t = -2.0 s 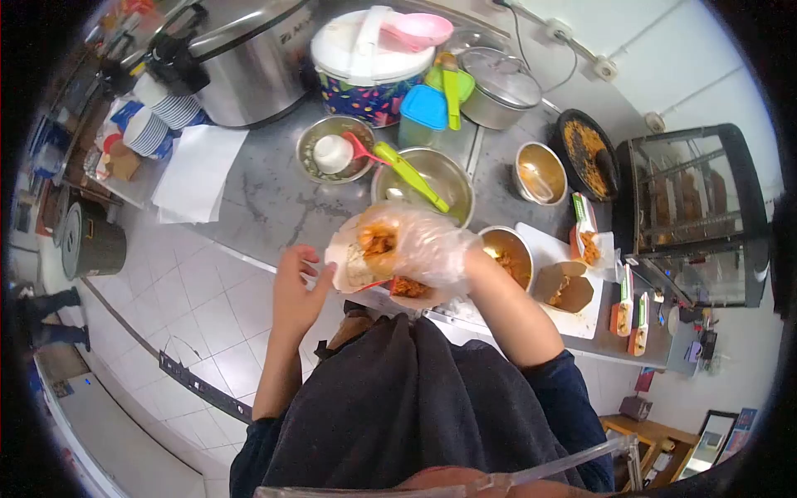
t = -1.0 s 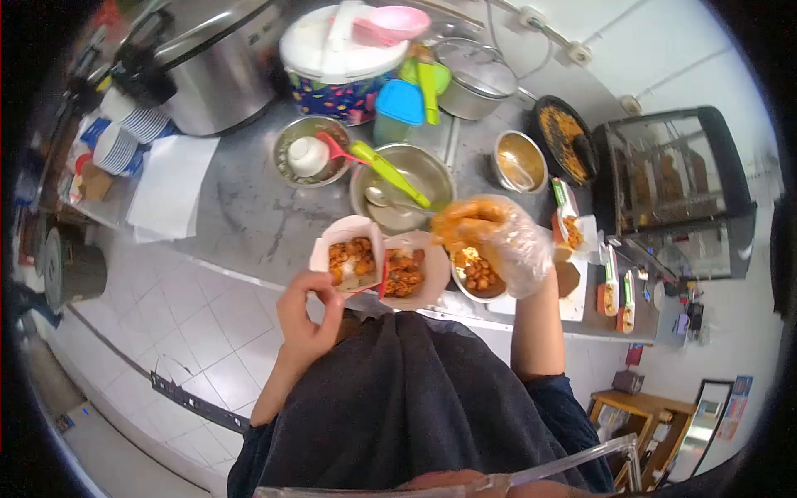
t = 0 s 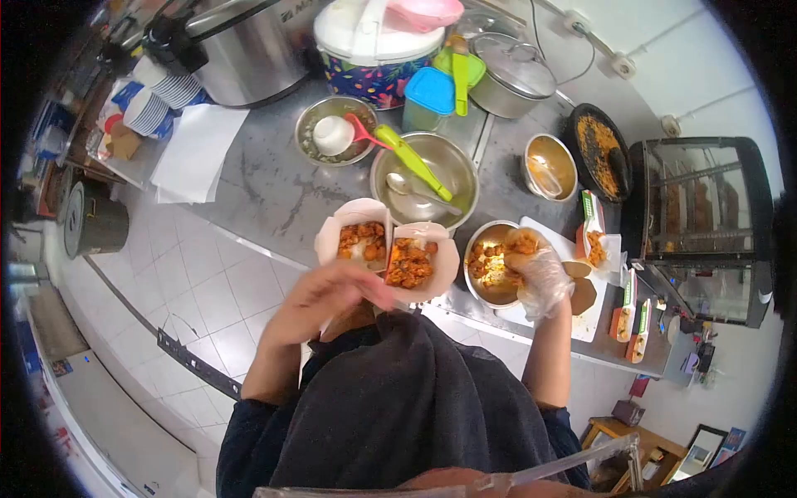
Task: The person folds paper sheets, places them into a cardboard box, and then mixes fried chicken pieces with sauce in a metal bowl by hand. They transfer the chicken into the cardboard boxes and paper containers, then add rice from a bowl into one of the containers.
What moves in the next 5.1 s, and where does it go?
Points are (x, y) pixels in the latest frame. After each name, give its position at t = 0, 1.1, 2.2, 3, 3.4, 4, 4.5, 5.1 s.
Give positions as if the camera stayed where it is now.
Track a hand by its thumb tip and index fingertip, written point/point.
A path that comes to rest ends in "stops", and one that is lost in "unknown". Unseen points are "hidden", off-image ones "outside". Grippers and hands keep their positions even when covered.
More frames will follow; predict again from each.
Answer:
sauced fried chicken pieces: (521, 244) (344, 246) (360, 246) stops
handful of sauced fried chicken: hidden hidden (438, 231) (478, 262) (471, 259) (472, 261) (477, 272) (494, 252)
left hand: (366, 300)/(385, 291) (274, 253)/(271, 241) (259, 240)/(259, 229) (471, 316)/(473, 300) (477, 304)/(478, 279) (472, 306)/(476, 276) (472, 305)/(477, 275) (436, 340)/(452, 328)
right hand: (501, 258)/(505, 239) (355, 246)/(338, 224) (390, 226)/(384, 212) (500, 264)/(502, 245) (478, 259)/(483, 260) (472, 268)/(473, 266) (484, 283)/(477, 271) (500, 244)/(489, 230)

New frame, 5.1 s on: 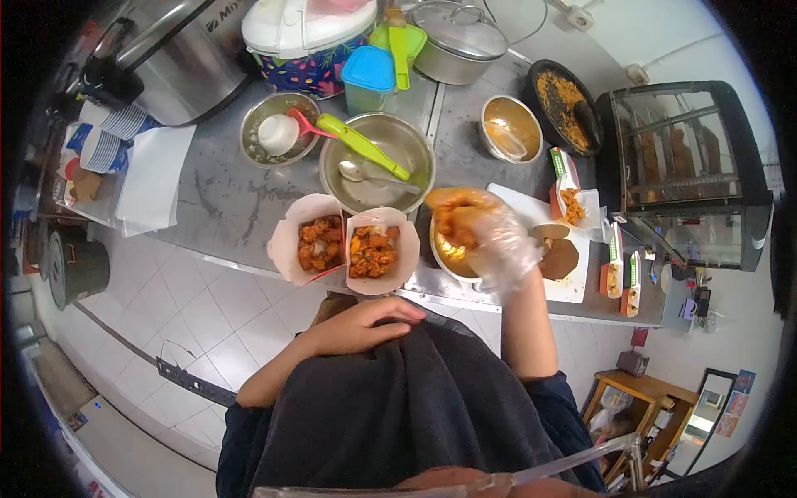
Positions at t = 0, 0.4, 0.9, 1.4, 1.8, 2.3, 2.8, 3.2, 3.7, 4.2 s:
handful of sauced fried chicken: (456, 228) (376, 239) (374, 252) stops
left hand: (405, 332)/(421, 316) (304, 323)/(320, 310) (255, 319)/(270, 303) (223, 313)/(234, 295) (213, 311)/(222, 292) (214, 305)/(226, 286) (240, 291)/(253, 259) (236, 300)/(245, 266) (208, 296)/(218, 265) (189, 284)/(201, 253)
right hand: (457, 220)/(443, 207) (383, 242)/(371, 226) (346, 241)/(332, 224) (314, 256)/(288, 233) (310, 243)/(298, 226) (381, 209)/(374, 191) (452, 232)/(452, 224) (463, 232)/(464, 224) (416, 235)/(413, 226) (381, 246)/(374, 230)

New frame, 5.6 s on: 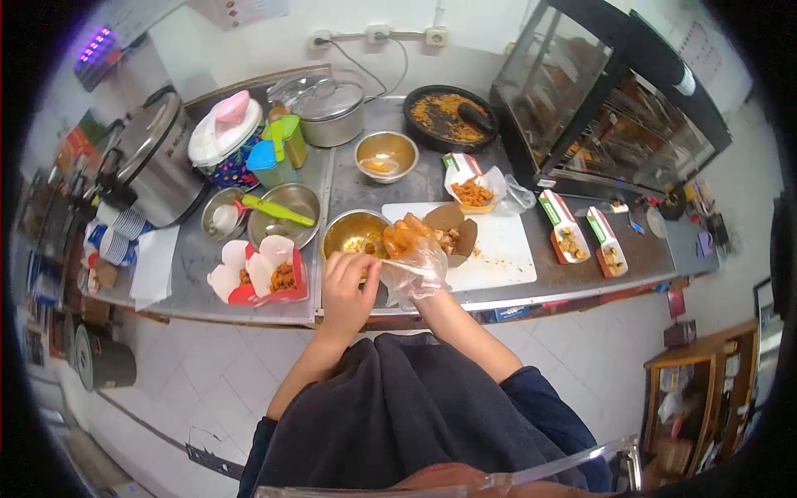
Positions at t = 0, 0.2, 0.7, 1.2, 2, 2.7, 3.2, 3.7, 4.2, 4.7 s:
small fried chicken morsel: hidden hidden hidden hidden hidden hidden hidden hidden (356, 262) (461, 413)
left hand: (379, 266)/(376, 265) (393, 292)/(369, 263) (382, 296)/(366, 277) (357, 257)/(348, 229) (341, 241)/(338, 199) (326, 237)/(333, 212) (364, 241)/(362, 242) (369, 252)/(365, 240) (374, 244)/(361, 235) (433, 439)/(471, 398)
right hand: (414, 229)/(407, 218) (399, 234)/(397, 221) (389, 236)/(387, 224) (374, 236)/(375, 219) (394, 262)/(382, 254) (442, 248)/(428, 243) (472, 259)/(457, 254) (482, 264)/(467, 259) (489, 268)/(473, 262) (463, 260)/(450, 257)

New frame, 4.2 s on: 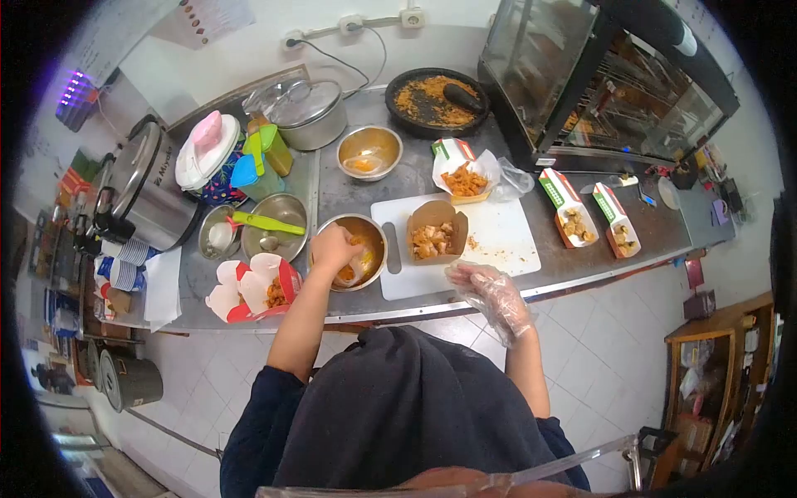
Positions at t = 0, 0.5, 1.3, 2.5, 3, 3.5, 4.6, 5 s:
red and white takeout box: (233, 293) (233, 293) (233, 293) (233, 293) (235, 293) (238, 294) (604, 381) (656, 371)
red and white takeout box: (273, 286) (273, 286) (273, 286) (273, 286) (273, 286) (269, 273) (622, 419) (653, 406)
sauced fried chicken pieces: (237, 298) (237, 298) (237, 298) hidden hidden (227, 297) (603, 384) (657, 369)
small fried chicken morsel: (345, 270) (387, 472) hidden hidden hidden hidden hidden hidden
left hand: (361, 250)/(348, 242) (359, 492)/(399, 458) (401, 341)/(351, 297) (286, 127)/(295, 124) (247, 140)/(273, 142) (167, 363)/(181, 345) (614, 473)/outside (738, 321)/(725, 384)
right hand: (474, 274)/(459, 267) (444, 269)/(433, 263) (379, 189)/(392, 168) (391, 314)/(382, 271) (312, 320)/(299, 302) (237, 287)/(259, 291) (621, 400)/(616, 406) (665, 387)/(659, 395)

